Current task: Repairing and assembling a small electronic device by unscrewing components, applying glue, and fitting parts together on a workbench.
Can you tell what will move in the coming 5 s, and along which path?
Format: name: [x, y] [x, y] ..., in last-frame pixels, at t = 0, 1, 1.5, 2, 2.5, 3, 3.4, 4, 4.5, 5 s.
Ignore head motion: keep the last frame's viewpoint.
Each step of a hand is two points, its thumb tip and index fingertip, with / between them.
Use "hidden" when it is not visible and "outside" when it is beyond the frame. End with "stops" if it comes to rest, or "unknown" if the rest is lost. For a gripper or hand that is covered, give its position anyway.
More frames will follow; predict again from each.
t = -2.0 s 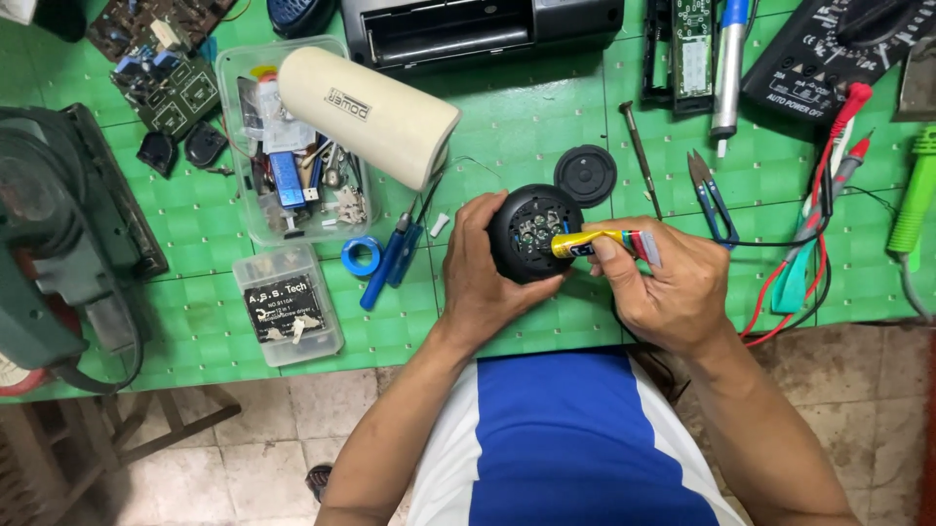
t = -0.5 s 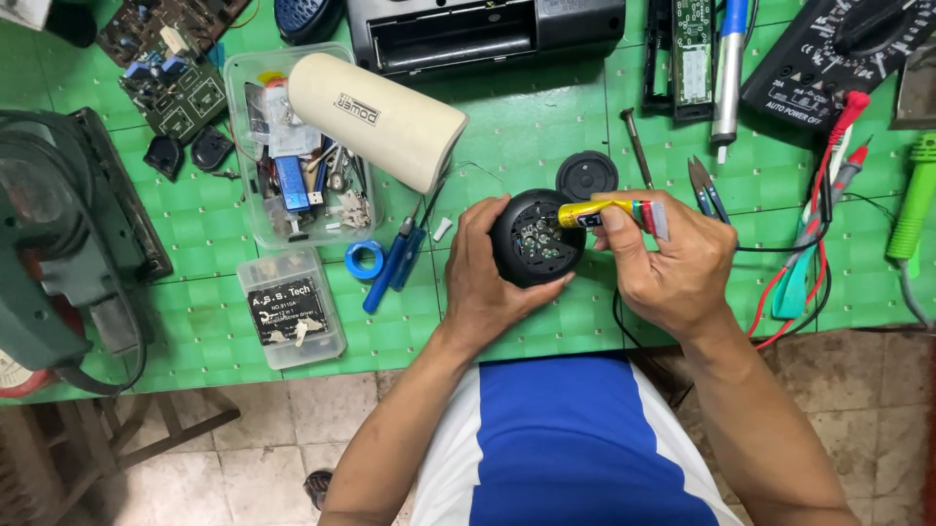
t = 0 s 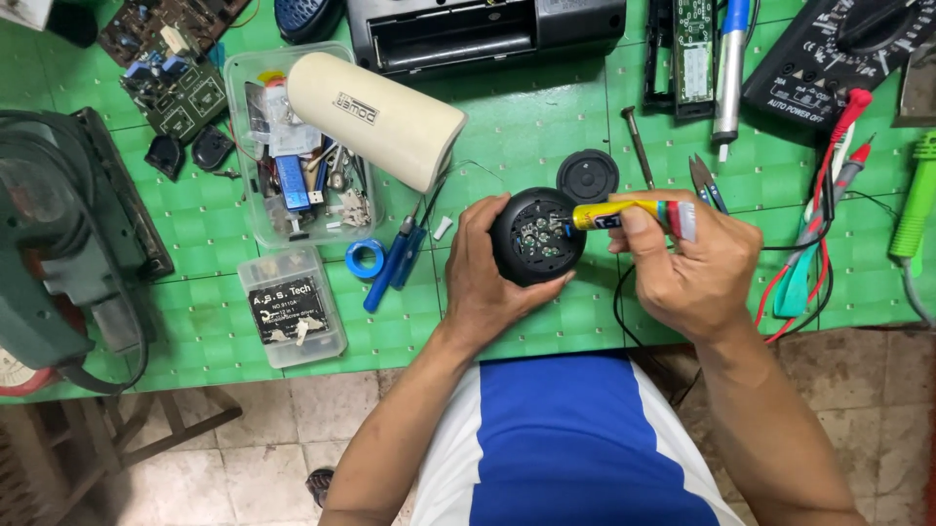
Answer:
yellow glue tube: [629, 215] [615, 239] [612, 227] [630, 243] [631, 240] [626, 219] [630, 212] [613, 202] [606, 199] [636, 211]
right hand: [636, 201]/[621, 206] [621, 229]/[609, 230] [618, 217]/[601, 217] [634, 232]/[620, 234] [638, 232]/[624, 236] [636, 208]/[620, 213] [637, 203]/[622, 205] [620, 192]/[606, 194] [615, 190]/[601, 193] [646, 200]/[632, 202]

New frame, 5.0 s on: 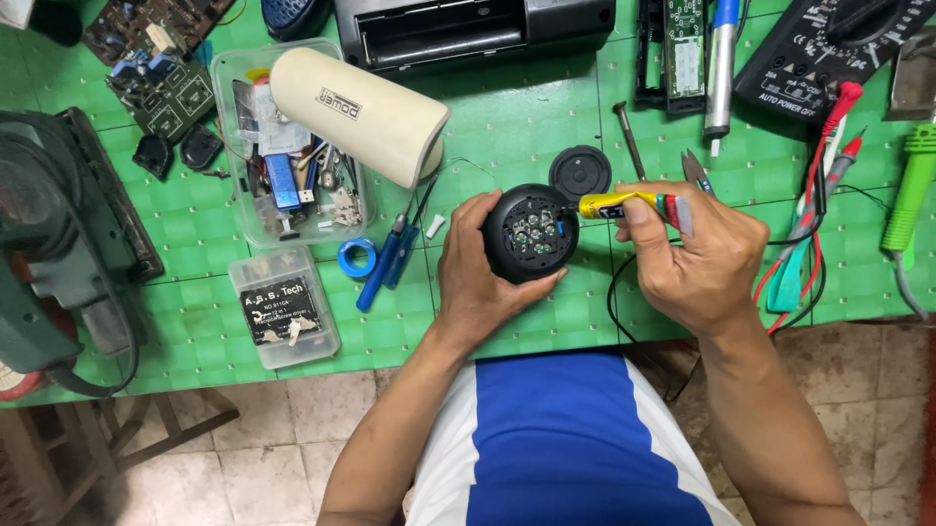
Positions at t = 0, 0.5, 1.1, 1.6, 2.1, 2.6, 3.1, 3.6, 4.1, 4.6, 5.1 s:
yellow glue tube: [627, 206] [628, 217] [630, 228] [619, 245] [598, 256] [598, 252] [590, 257] [583, 258] [576, 256] [572, 257] [568, 245]
right hand: [637, 195]/[623, 197] [637, 210]/[628, 204] [634, 224]/[634, 216] [620, 239]/[619, 230] [597, 246]/[586, 249] [599, 242]/[589, 243] [589, 249]/[581, 249] [582, 248]/[571, 248] [573, 246]/[562, 247] [568, 246]/[558, 247] [568, 238]/[558, 239]

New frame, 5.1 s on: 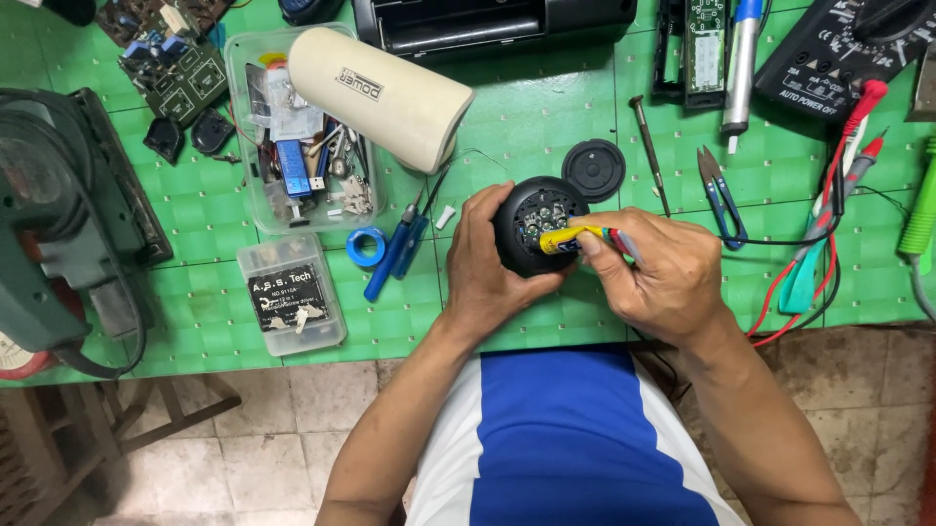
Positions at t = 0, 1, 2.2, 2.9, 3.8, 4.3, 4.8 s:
yellow glue tube: [584, 238] [574, 228] [601, 233] [603, 222] [584, 217] [623, 219] [611, 216]
right hand: [584, 231]/[574, 232] [573, 218]/[563, 220] [607, 225]/[593, 224] [611, 212]/[596, 212] [590, 205]/[576, 208] [630, 209]/[611, 212] [618, 207]/[603, 207]

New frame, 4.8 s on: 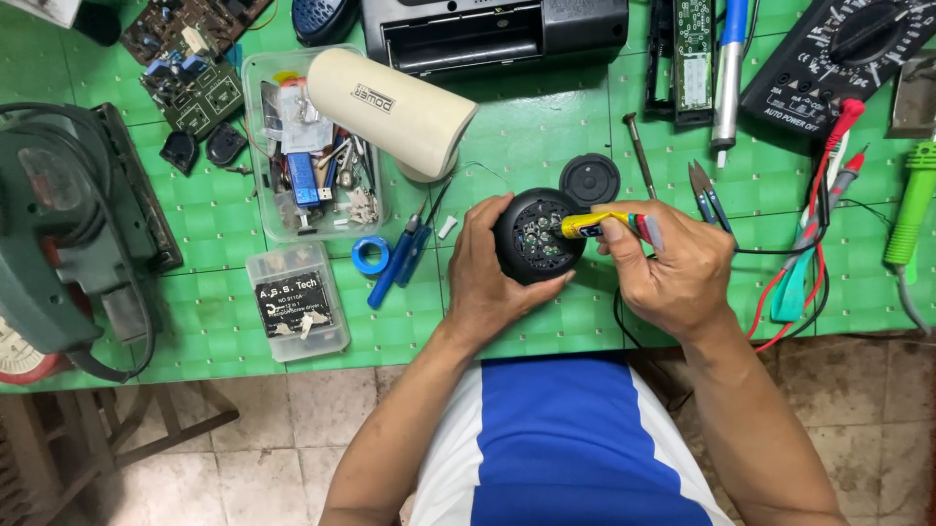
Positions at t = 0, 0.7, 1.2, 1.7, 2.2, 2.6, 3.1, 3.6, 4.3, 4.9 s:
yellow glue tube: [605, 224] [609, 217] [604, 209] [604, 203] [621, 203] [618, 212] [661, 203] [680, 217] [639, 228] [592, 254]
round black mini speaker: [540, 235] [540, 235] [541, 236] [541, 235] [540, 236] [540, 236] [540, 233] [533, 210] [542, 198] [542, 198]
left hand: [567, 277]/[508, 197] [566, 276]/[509, 197] [566, 276]/[507, 198] [566, 275]/[507, 197] [565, 275]/[508, 198] [566, 275]/[507, 197] [567, 274]/[507, 195] [563, 254]/[485, 171] [582, 266]/[571, 228] [588, 271]/[585, 236]
right hand: [612, 214]/[598, 214] [612, 209]/[603, 211] [607, 201]/[598, 203] [608, 194]/[598, 197] [627, 195]/[619, 196] [622, 205]/[616, 208] [669, 191]/[644, 195] [687, 222]/[685, 199] [645, 247]/[637, 229] [608, 280]/[580, 267]

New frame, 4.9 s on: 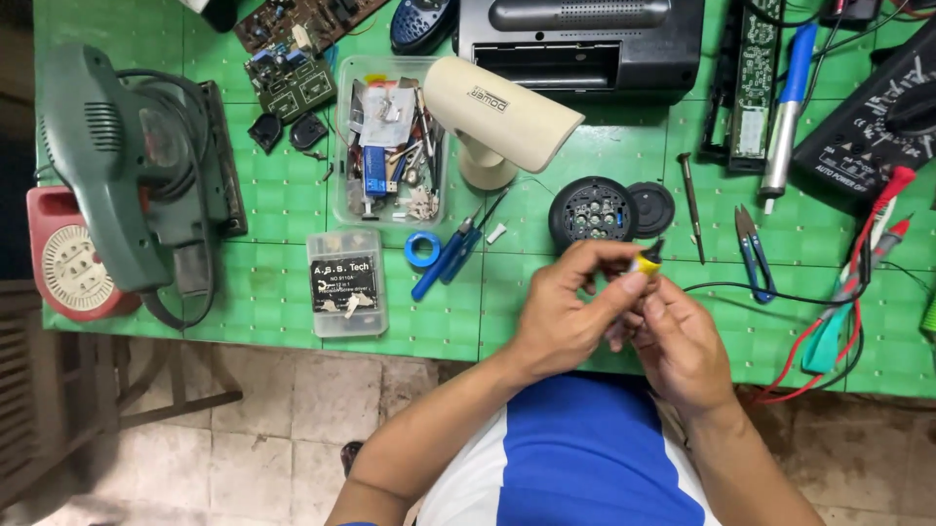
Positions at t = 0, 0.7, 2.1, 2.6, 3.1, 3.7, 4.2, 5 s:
yellow glue tube: [642, 272] [473, 260] [582, 316] [577, 324] stops
small white glue cap: [496, 234] hidden [647, 281] [636, 280] [632, 281] stops
left hand: [642, 283]/[642, 251] [474, 265]/[467, 241] [581, 311]/[605, 282] stops
right hand: [651, 301]/[624, 285] [517, 265]/[505, 244] [668, 279]/[664, 264] [653, 276]/[651, 264] [646, 277]/[646, 264] stops

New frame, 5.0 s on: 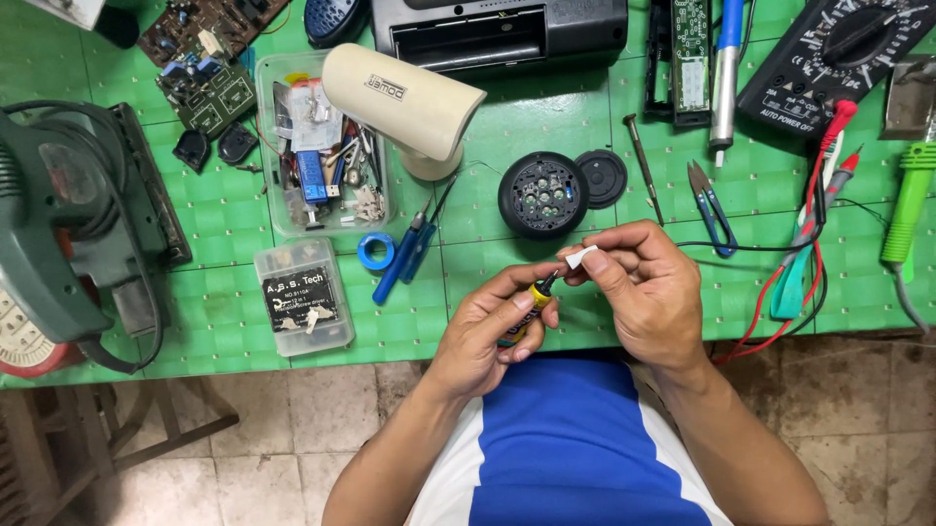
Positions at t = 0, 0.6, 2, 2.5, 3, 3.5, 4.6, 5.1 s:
yellow glue tube: [526, 311] [533, 300] [543, 315] [566, 301] [581, 298] [517, 307] [362, 167] [362, 167]
small white glue cap: [579, 257] [579, 262] [578, 302] [566, 297] [554, 293] [542, 289] hidden hidden
left hand: [527, 295]/[554, 266] [534, 302]/[555, 272] [557, 330]/[552, 239] [576, 317]/[582, 227] [582, 310]/[592, 230] [527, 319]/[517, 274] [490, 248]/[473, 205] [499, 206]/[507, 172]
right hand: [590, 253]/[590, 239] [584, 255]/[583, 242] [568, 304]/[576, 299] [591, 284]/[613, 304] [596, 267]/[620, 306] [658, 266]/[643, 314] [539, 246]/[591, 140] [527, 230]/[577, 145]

